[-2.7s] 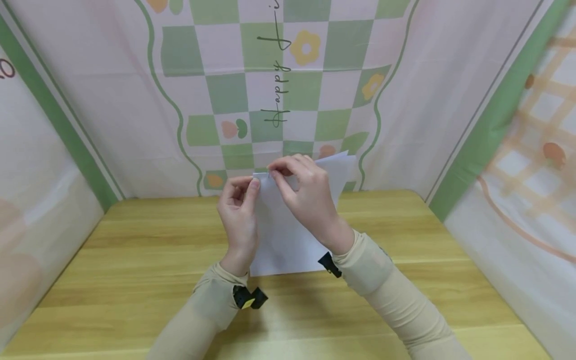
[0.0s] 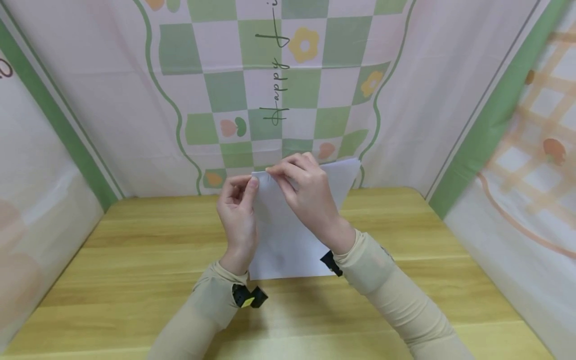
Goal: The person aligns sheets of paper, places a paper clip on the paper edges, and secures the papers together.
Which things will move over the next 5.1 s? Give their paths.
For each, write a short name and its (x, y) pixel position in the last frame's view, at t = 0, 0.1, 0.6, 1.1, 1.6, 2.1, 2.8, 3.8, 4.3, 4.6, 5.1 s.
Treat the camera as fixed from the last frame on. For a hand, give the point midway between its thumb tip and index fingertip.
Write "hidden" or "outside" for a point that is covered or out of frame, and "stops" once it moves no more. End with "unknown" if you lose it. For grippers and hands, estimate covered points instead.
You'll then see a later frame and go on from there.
left hand: (267, 177) (266, 177) (260, 174) (256, 174) (254, 173) (253, 173) (251, 171) (248, 170) (257, 180) (259, 189) (263, 203)
right hand: (282, 172) (282, 171) (299, 169) (320, 165) (342, 157) (353, 161) (342, 184) (335, 202) stops

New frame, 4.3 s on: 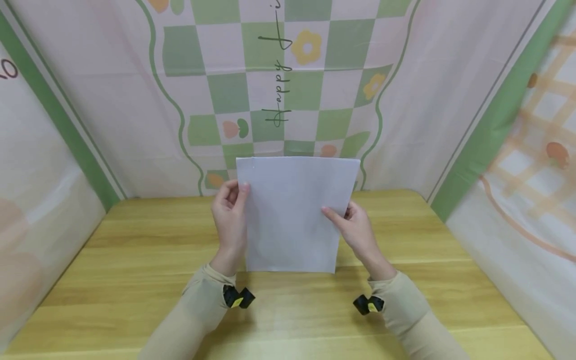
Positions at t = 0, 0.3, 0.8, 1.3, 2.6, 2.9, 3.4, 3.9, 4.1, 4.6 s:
left hand: (259, 181) (261, 190) (265, 204) (264, 209) (263, 208) (263, 209) (263, 212) (265, 216) stops
right hand: (336, 203) (335, 202) (334, 201) (334, 201) (334, 207) (334, 208) (332, 212) (329, 215) stops

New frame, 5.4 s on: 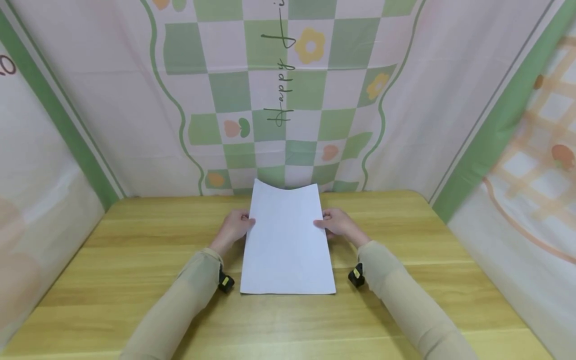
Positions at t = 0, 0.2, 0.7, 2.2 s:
left hand: (267, 219) (266, 220) (264, 222) (260, 229)

